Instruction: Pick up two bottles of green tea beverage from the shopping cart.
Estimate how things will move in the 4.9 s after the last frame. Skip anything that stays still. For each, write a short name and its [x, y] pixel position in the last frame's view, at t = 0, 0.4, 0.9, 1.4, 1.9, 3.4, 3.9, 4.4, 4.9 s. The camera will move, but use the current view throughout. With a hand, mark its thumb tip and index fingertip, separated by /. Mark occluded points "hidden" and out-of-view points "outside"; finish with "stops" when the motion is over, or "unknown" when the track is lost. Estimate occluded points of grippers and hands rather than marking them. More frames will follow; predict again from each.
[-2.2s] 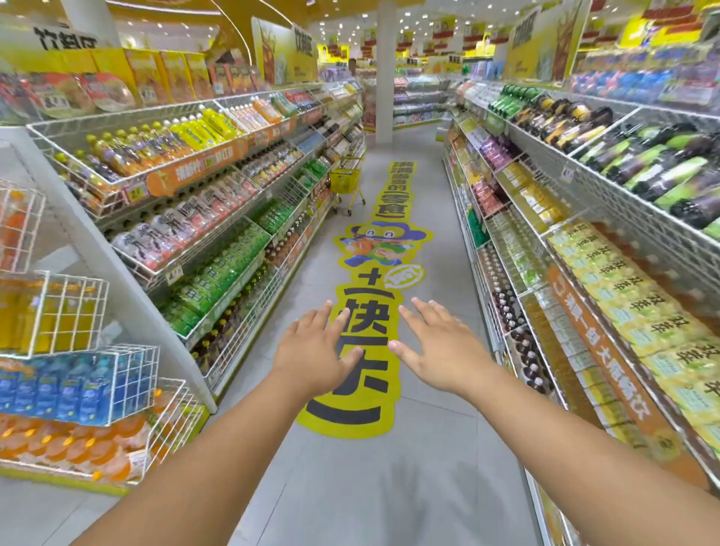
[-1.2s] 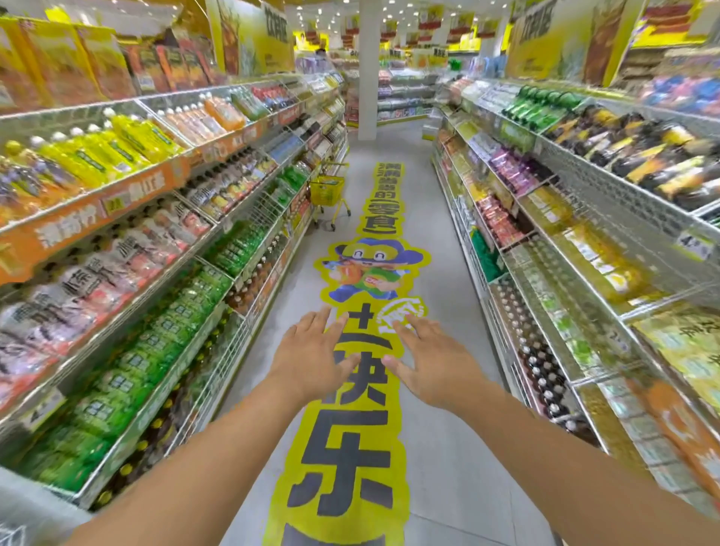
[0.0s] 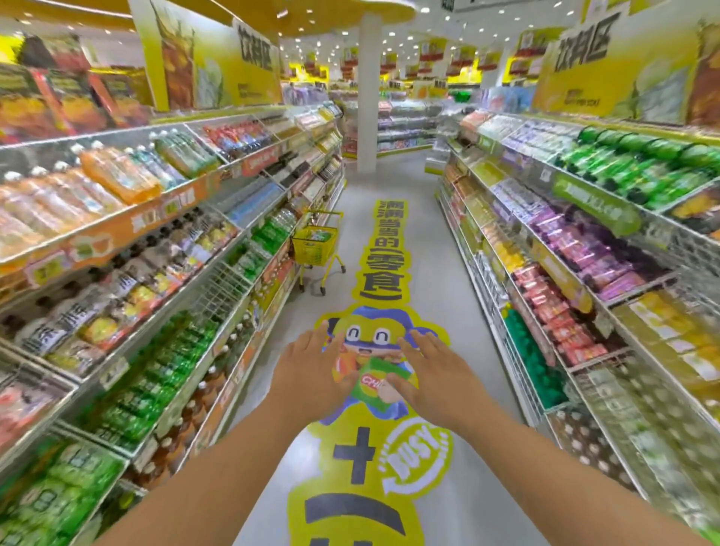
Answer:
left hand: [357, 373]/[340, 339] [355, 296]/[344, 281] [377, 228]/[367, 214] [369, 200]/[361, 196] [364, 184]/[358, 181] [320, 169]/[311, 167] [316, 181]/[305, 182] [319, 209]/[310, 212] [318, 231]/[310, 235]
right hand: [388, 378]/[406, 364] [379, 282]/[388, 271] [390, 216]/[390, 212] [376, 193]/[381, 188] [372, 181]/[375, 180] [324, 167]/[320, 166] [319, 179]/[313, 180] [322, 205]/[317, 206] [319, 224]/[316, 226]

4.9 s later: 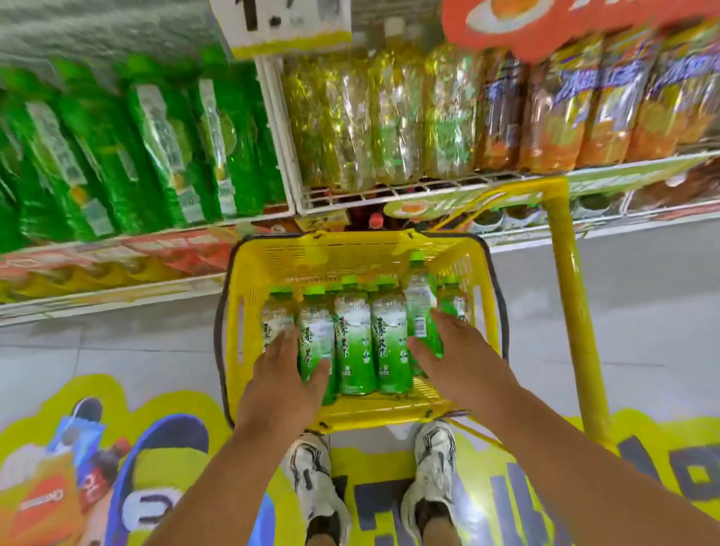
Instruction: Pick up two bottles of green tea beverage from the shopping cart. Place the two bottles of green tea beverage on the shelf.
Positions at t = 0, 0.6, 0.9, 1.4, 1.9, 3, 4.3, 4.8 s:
green tea bottle with green cap: [422, 313] [422, 313] [423, 314] [423, 314] [423, 327] hidden hidden hidden
left hand: [326, 354]/[291, 318] [331, 336]/[295, 307] [337, 343]/[295, 315] [338, 342]/[299, 325] [328, 333]/[288, 310] unknown
right hand: [410, 332]/[432, 301] [401, 271]/[415, 262] [397, 288]/[422, 273] [403, 292]/[428, 260] [398, 325]/[420, 297] unknown

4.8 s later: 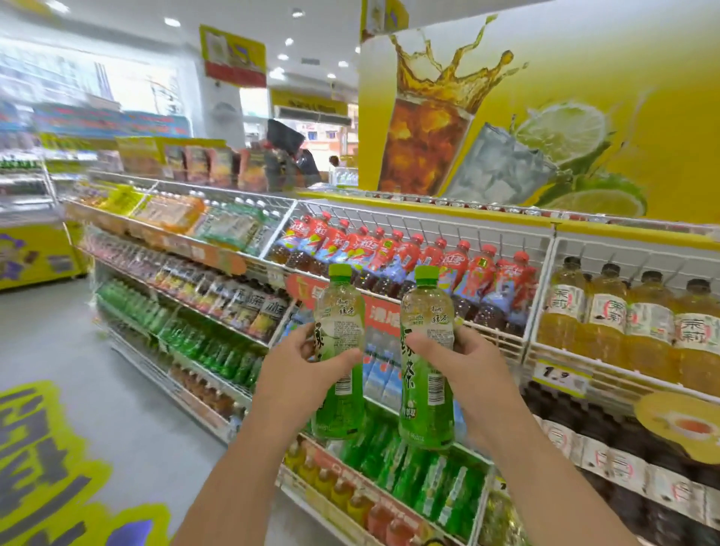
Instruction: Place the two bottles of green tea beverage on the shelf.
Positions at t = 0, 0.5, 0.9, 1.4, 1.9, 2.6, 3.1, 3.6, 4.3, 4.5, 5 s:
green tea bottle with green cap: [339, 352] [85, 310] [70, 285] [92, 253] [132, 249] [179, 292] [185, 339] [214, 368] [254, 368] [261, 372] [267, 375]
green tea bottle with green cap: [428, 358] [161, 308] [120, 279] [132, 252] [143, 249] [190, 295] [195, 344] [222, 374] [261, 370] [266, 374] [274, 379]
left hand: [355, 347]/[319, 317] [111, 308]/[91, 290] [84, 283]/[77, 270] [106, 254]/[95, 246] [132, 244]/[141, 239] [179, 296]/[183, 288] [186, 339]/[193, 335] [215, 369]/[220, 363] [256, 370]/[255, 365] [264, 371]/[260, 365] [270, 376]/[267, 366]
right hand: [399, 334]/[404, 327] [153, 292]/[168, 289] [113, 267]/[127, 267] [124, 240]/[143, 241] [140, 239]/[159, 243] [186, 289]/[198, 290] [194, 338]/[200, 337] [220, 367]/[227, 368] [258, 364]/[264, 366] [263, 368]/[269, 370] [271, 373]/[278, 376]

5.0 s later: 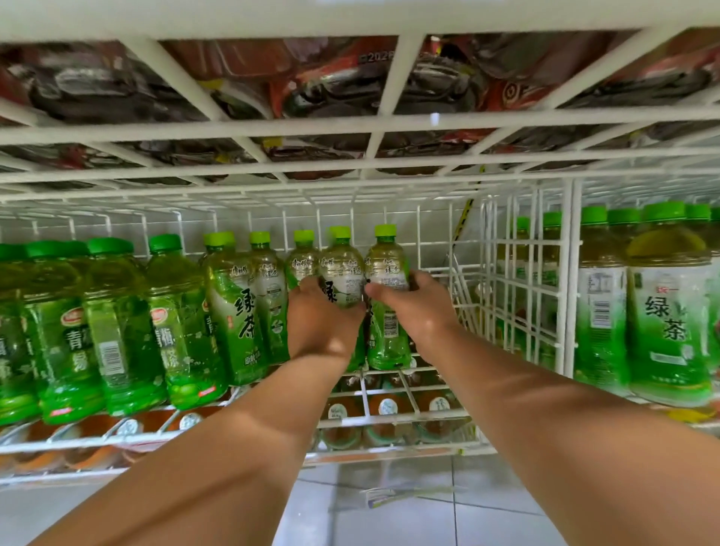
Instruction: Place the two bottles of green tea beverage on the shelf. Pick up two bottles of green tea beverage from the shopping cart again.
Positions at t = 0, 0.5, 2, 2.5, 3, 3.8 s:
green tea bottle with green cap: [343, 298] [349, 294] [355, 309] [355, 309] [355, 309] hidden
green tea bottle with green cap: [388, 298] [391, 293] [405, 307] [405, 307] [405, 307] hidden
left hand: [368, 297]/[314, 276] [354, 298]/[325, 290] unknown
right hand: [366, 287]/[384, 282] [370, 284]/[386, 284] outside/[654, 360] unknown

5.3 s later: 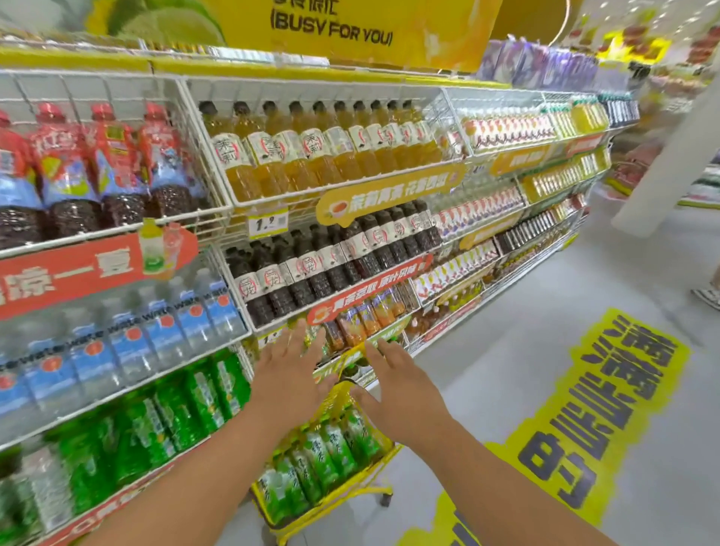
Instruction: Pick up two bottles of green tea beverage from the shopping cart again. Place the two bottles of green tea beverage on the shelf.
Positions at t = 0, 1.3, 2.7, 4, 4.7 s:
green tea bottle with green cap: [318, 459] [318, 459] [312, 435] [315, 226] [261, 322]
green tea bottle with green cap: [339, 447] [339, 447] [340, 417] [381, 213] [349, 258]
left hand: [337, 369]/[322, 323] [331, 407]/[305, 397] [325, 423]/[307, 427] [341, 221]/[314, 210] [314, 298]/[235, 314]
right hand: [354, 380]/[368, 334] [340, 401]/[337, 382] [335, 420]/[339, 414] [374, 214]/[376, 206] [334, 268]/[319, 254]

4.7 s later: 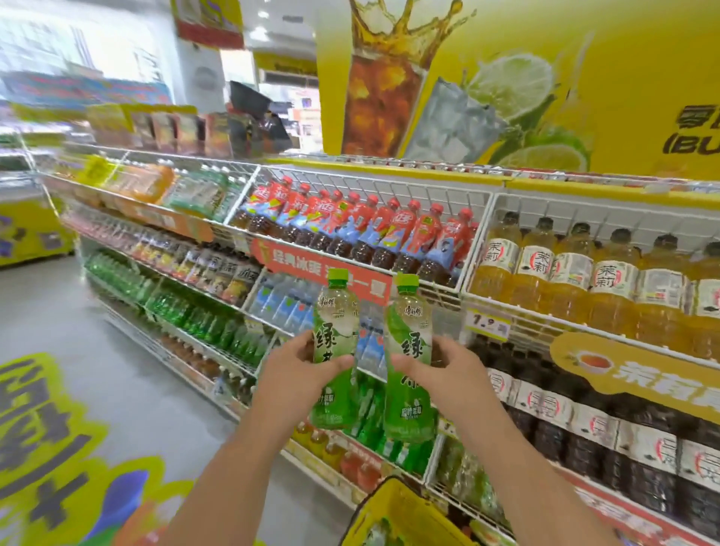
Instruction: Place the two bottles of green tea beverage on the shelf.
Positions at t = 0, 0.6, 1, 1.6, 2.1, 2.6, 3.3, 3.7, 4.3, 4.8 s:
green tea bottle with green cap: [335, 349] [91, 306] [65, 278] [106, 230] [124, 214] [160, 236] [175, 296] [194, 323] [218, 336] [222, 334]
green tea bottle with green cap: [408, 358] [151, 313] [106, 273] [137, 233] [130, 215] [170, 243] [185, 297] [202, 328] [226, 342] [253, 338]
left hand: [350, 355]/[322, 329] [100, 308]/[96, 292] [75, 280]/[71, 268] [115, 232]/[110, 226] [130, 217]/[138, 209] [162, 240]/[172, 234] [172, 302]/[180, 294] [191, 326]/[201, 321] [216, 342]/[222, 334] [220, 341]/[225, 335]
right hand: [384, 351]/[398, 338] [135, 312]/[153, 300] [102, 271]/[115, 263] [131, 231]/[144, 225] [135, 220]/[144, 216] [166, 241]/[195, 241] [181, 301]/[191, 296] [198, 329]/[207, 326] [222, 343]/[229, 342] [250, 339]/[258, 341]

